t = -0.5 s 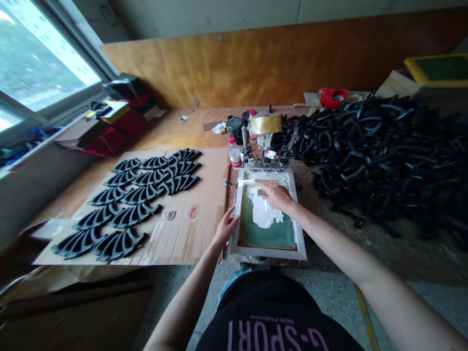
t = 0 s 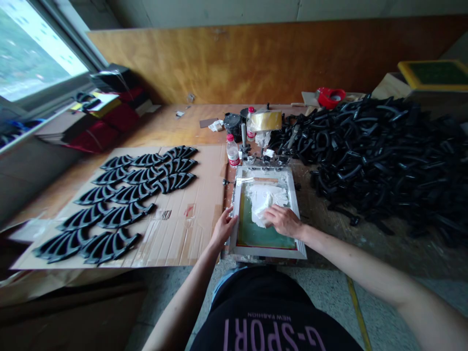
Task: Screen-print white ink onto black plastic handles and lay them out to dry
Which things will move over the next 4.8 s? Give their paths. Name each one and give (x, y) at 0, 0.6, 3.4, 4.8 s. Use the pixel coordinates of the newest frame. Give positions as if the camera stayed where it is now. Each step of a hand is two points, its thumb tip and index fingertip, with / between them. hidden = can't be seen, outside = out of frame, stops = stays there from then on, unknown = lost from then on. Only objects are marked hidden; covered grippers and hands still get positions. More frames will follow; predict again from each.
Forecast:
hinged screen-printing frame: (267, 213) (283, 158) (288, 158) (272, 198)
small squeegee: (265, 216) hidden hidden (267, 164)
left hand: (239, 215)/(235, 208) (213, 155)/(230, 159) unknown
right hand: (271, 215)/(267, 218) (285, 194)/(289, 196) (284, 209)/(277, 202) (270, 213)/(269, 209)

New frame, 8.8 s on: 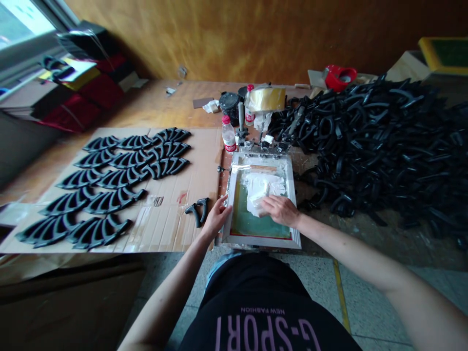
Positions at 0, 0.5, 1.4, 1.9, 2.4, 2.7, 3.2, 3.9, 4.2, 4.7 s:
hinged screen-printing frame: (261, 202) (271, 183) (283, 139) (283, 139) (266, 201) (261, 202) (261, 203) (286, 149) (287, 141) (287, 141)
small squeegee: (263, 206) (267, 148) (267, 148) (267, 148) (267, 148) (261, 177) (262, 203) (269, 127) stops
black plastic handle: hidden hidden (295, 201) (262, 202) hidden hidden hidden (267, 202) (258, 198) (176, 228)
left hand: (232, 206)/(228, 197) (206, 166)/(224, 171) unknown
right hand: (269, 207)/(262, 208) (304, 147)/(302, 145) (299, 201)/(301, 203) (265, 203)/(267, 202) (302, 177)/(299, 173) (262, 183)/(261, 178) (270, 204)/(264, 206) (285, 182)/(290, 185) (263, 203)/(265, 204) (298, 203)/(300, 204)

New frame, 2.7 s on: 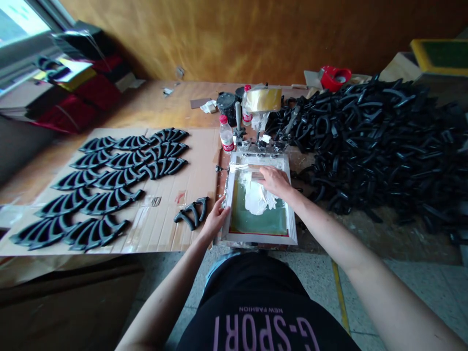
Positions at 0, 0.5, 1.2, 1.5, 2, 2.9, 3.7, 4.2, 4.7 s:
hinged screen-printing frame: (259, 201) (259, 201) (282, 146) (283, 139) (283, 139) (265, 199) (261, 199) (267, 195) (288, 138)
small squeegee: (258, 175) (260, 201) (265, 125) (265, 125) (265, 125) (265, 125) (259, 204) (264, 145) (264, 145)
black plastic handle: hidden hidden (265, 200) (256, 197) (174, 228) stops
black plastic handle: hidden hidden hidden hidden (297, 193) hidden hidden hidden (256, 197)
left hand: (230, 207)/(226, 198) (229, 207)/(227, 200) (198, 138)/(221, 143) (250, 196)/(257, 205) (185, 220)/(189, 230) (218, 191)/(226, 189) (229, 207)/(225, 200) (213, 185)/(223, 185) (240, 190)/(247, 194)
right hand: (259, 181)/(259, 177) (268, 202)/(261, 204) (283, 180)/(287, 183) (261, 201)/(263, 202) (296, 201)/(297, 202) (296, 179)/(290, 176) (266, 205)/(260, 206) (284, 148)/(286, 140) (263, 200)/(266, 201)

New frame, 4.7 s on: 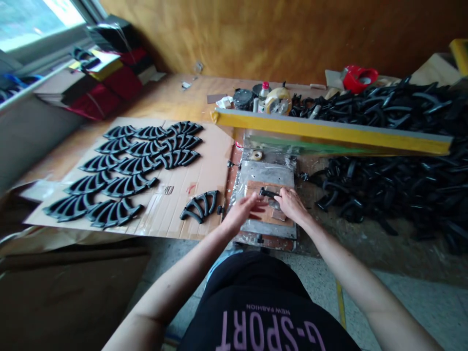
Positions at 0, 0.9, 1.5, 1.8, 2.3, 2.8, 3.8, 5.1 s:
hinged screen-printing frame: (311, 134) (311, 134) (311, 134) (311, 134) (311, 134) (311, 134) (271, 200) hidden
black plastic handle: (214, 200) (208, 193) (204, 191) (189, 185) (181, 175) (186, 175) stops
black plastic handle: (206, 204) (197, 194) (194, 192) (181, 180) (173, 173) (179, 174) stops
black plastic handle: (198, 209) (189, 196) (185, 192) (175, 177) (166, 172) (172, 175) stops
black plastic handle: (190, 214) (181, 200) (177, 194) (168, 174) (158, 172) (166, 176) stops
black plastic handle: (269, 194) (204, 197) (168, 199) (160, 174) (150, 173) (159, 178) stops
right hand: (273, 199)/(276, 200) (205, 207)/(210, 201) (208, 206)/(208, 200) (207, 213)/(201, 204) (207, 208)/(207, 204) (329, 195)/(337, 196) unknown

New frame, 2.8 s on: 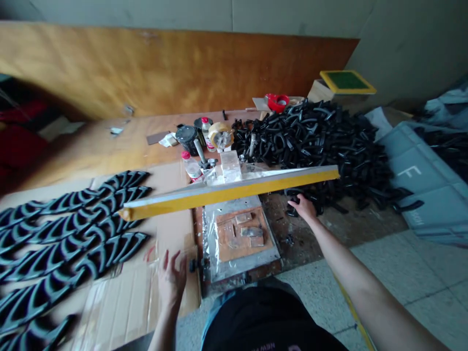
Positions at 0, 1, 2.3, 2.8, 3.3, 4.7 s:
hinged screen-printing frame: (234, 188) (244, 232) hidden (241, 180) (241, 180) (241, 229)
small squeegee: (230, 165) (230, 165) (230, 165) (230, 165) (230, 165) (247, 237)
black plastic handle: (294, 200) hidden hidden (222, 252) hidden (176, 272)
left hand: (182, 257)/(179, 253) (198, 243)/(203, 237) unknown

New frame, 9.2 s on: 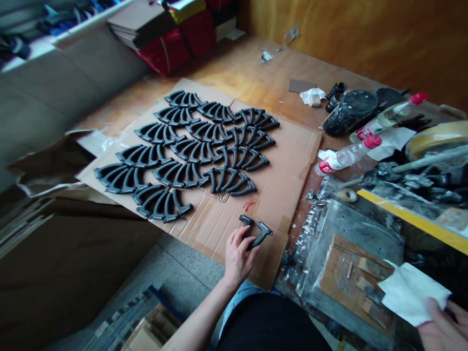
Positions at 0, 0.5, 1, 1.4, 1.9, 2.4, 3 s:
black plastic handle: (261, 235) (261, 235) (261, 235) (261, 235) (261, 235) (254, 232) (329, 287)
black plastic handle: (246, 225) (325, 278) (316, 288) (317, 294) (289, 234) (282, 235) (282, 235)
white wiping tissue: hidden (383, 282) (331, 277) (332, 282) (380, 317) (379, 306) (327, 274)
left hand: (256, 246)/(256, 240) (312, 284)/(313, 274) (316, 292)/(315, 282) (316, 292)/(314, 282) (289, 244)/(285, 236) (252, 234)/(246, 226) (320, 287)/(315, 286)

